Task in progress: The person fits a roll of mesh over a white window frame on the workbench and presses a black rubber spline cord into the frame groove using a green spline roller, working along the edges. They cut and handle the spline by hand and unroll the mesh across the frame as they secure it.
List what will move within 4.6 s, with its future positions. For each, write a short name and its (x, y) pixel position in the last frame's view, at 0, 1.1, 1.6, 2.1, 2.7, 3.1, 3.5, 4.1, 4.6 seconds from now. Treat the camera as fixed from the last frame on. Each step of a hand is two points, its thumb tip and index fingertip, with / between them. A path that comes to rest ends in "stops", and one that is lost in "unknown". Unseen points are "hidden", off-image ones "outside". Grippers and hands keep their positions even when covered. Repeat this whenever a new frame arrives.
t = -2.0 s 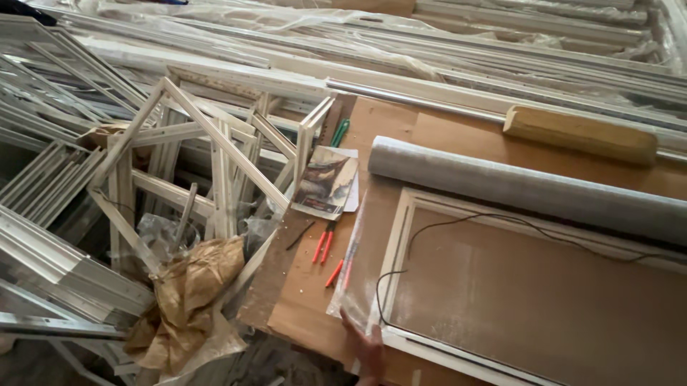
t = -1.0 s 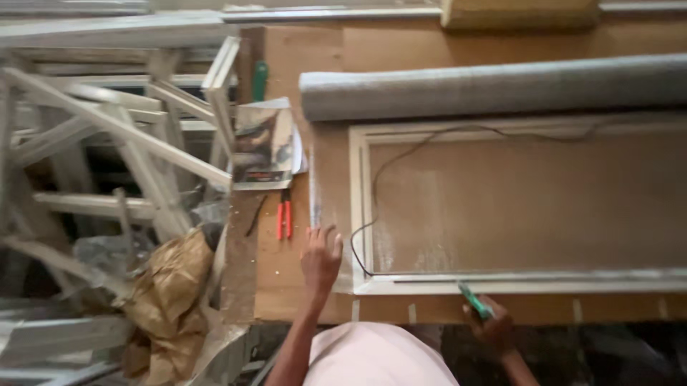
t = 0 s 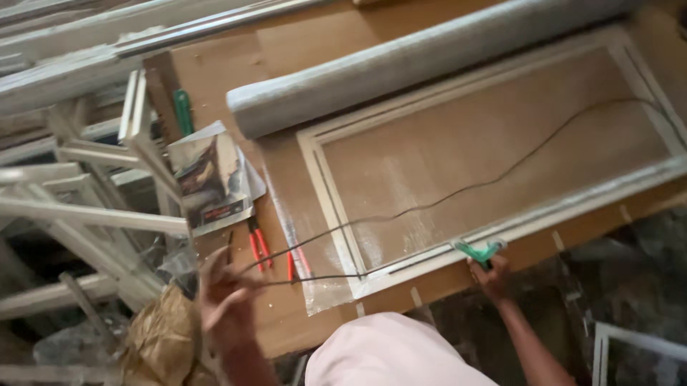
green spline roller: (479, 253) (457, 253) (401, 250) (383, 277) (391, 272) (389, 269) (390, 273) (386, 276) (379, 273)
long black rubber spline cord: (360, 221) (278, 279) (243, 291) (226, 283) (222, 347) (231, 345) (236, 349) (238, 305) (255, 289)
left hand: (243, 293)/(225, 250) (187, 351)/(157, 349) (342, 250)/(335, 236) (224, 306)/(211, 301) outside (187, 335)/(183, 326) (335, 252)/(328, 250) (251, 302)/(246, 305) (271, 296)/(263, 293)
right hand: (469, 259)/(474, 266) (451, 258)/(448, 261) (405, 262)/(405, 255) (386, 290)/(392, 277) (391, 281)/(399, 289) (388, 278)/(398, 285) (389, 281)/(399, 288) (385, 285)/(397, 292) (379, 281)/(392, 285)

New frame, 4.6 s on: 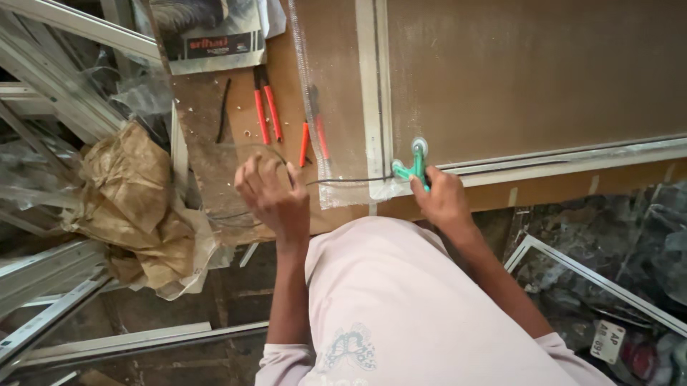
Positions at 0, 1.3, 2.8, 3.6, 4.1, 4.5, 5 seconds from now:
green spline roller: (414, 168) (417, 95) outside (412, 160) (409, 211) (415, 234) (420, 187)
long black rubber spline cord: (263, 152) (249, 212) (249, 212) (244, 214) (248, 213) (248, 213) (243, 210)
left hand: (287, 167)/(279, 162) (383, 196)/(390, 176) (382, 192)/(389, 175) (358, 187)/(350, 188) (382, 194)/(389, 197) (385, 207)/(386, 206) (323, 180)/(316, 187)
right hand: (412, 178)/(424, 185) (415, 105)/(425, 117) outside/(414, 8) (408, 169)/(421, 171) (418, 194)/(404, 196) (399, 237)/(397, 214) (413, 188)/(414, 173)

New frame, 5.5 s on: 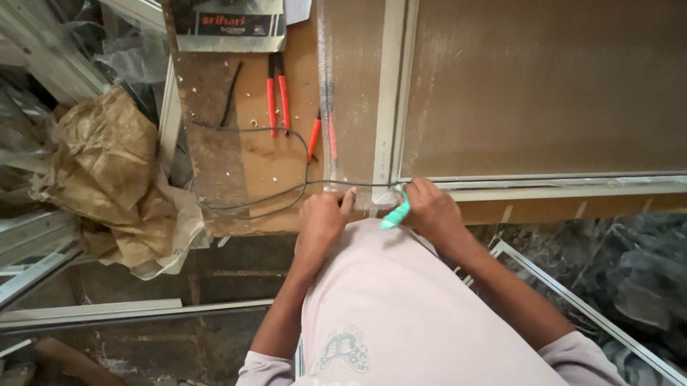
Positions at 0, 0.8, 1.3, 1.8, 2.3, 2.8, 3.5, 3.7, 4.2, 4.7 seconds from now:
green spline roller: (398, 212) (413, 229) (427, 213) (420, 202) (414, 186) (425, 205) (421, 186) (422, 182) (422, 185) (410, 167)
long black rubber spline cord: (247, 205) (265, 199) (285, 174) (293, 161) (287, 152) (287, 162) (283, 166) (283, 166) (286, 175) (288, 162)
left hand: (354, 190)/(344, 203) (356, 168)/(365, 171) (408, 150)/(401, 149) (408, 147)/(403, 145) (406, 151)/(399, 150) (407, 149)/(403, 147) (408, 150)/(403, 145) (407, 150)/(403, 143) (329, 158)/(325, 144) (367, 105)/(378, 114)
right hand: (399, 206)/(410, 197) (403, 213)/(410, 202) (406, 203)/(410, 200) (400, 193)/(408, 199) (398, 185)/(406, 196) (401, 197)/(411, 202) (400, 183)/(406, 199) (401, 184)/(407, 197) (399, 182)/(404, 190) (392, 175)/(408, 181)

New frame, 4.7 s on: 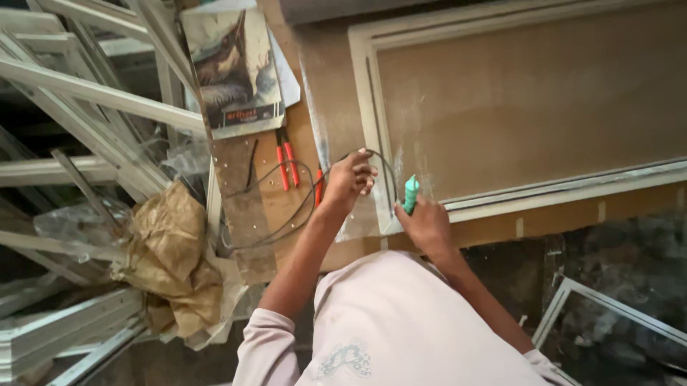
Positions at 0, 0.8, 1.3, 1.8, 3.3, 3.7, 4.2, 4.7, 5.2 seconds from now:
green spline roller: (410, 196) (425, 202) (520, 215) (531, 222) (556, 225) (562, 220) (561, 217) (560, 217) (571, 214)
long black rubber spline cord: (301, 205) (300, 101) (296, 111) stops
roll of grey mesh with unrolled sheet: (494, 91) (494, 91) (503, 85) (507, 93) (511, 90) (518, 83) (511, 84) (517, 85) (521, 82)
left hand: (360, 151)/(372, 157) (352, 111)/(341, 101) (323, 128)/(327, 130) (325, 130)/(326, 130) (310, 127)/(336, 122) (305, 113)/(346, 114) (321, 117)/(340, 119) (323, 120)/(334, 120) (313, 95)/(330, 92)
right hand: (395, 206)/(412, 210) (408, 210)/(416, 216) (508, 197)/(507, 200) (532, 202)/(530, 201) (556, 201)/(547, 201) (560, 191)/(558, 194) (556, 187)/(556, 194) (558, 186)/(559, 193) (570, 183)/(579, 187)

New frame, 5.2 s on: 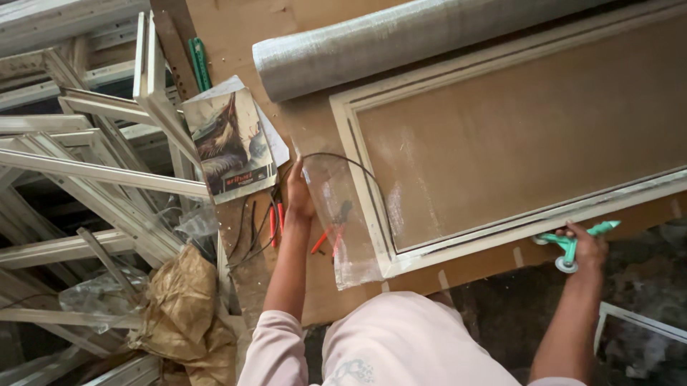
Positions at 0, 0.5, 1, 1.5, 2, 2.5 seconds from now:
green spline roller: (571, 239) (575, 240) (567, 244) (562, 256) (521, 257) (449, 257)
long black rubber spline cord: (283, 177) (283, 177) (283, 177) (283, 177) (300, 171) (328, 140)
left hand: (301, 156)/(316, 151) (309, 157)/(324, 153) (332, 200)/(337, 198) (324, 189)/(319, 196) (359, 148)/(369, 152) (332, 138)/(325, 142)
right hand: (564, 209)/(574, 211) (571, 208)/(572, 212) (563, 216)/(565, 215) (566, 231)/(552, 242) (505, 255)/(501, 257) (427, 271)/(427, 260)

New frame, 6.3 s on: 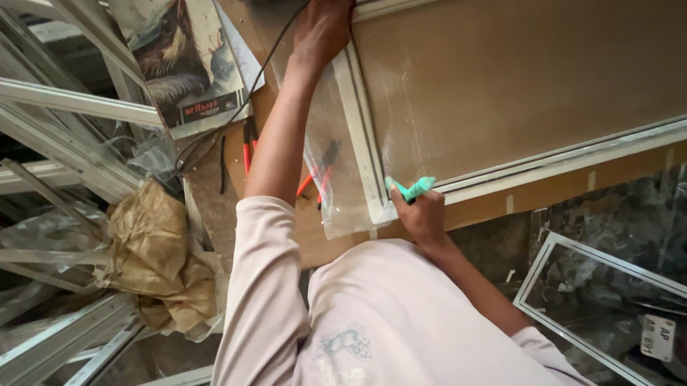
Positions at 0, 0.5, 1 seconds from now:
green spline roller: (413, 189) (411, 175) (473, 203)
right hand: (391, 186)/(405, 198) (390, 185)/(408, 199) (453, 201)/(460, 179)

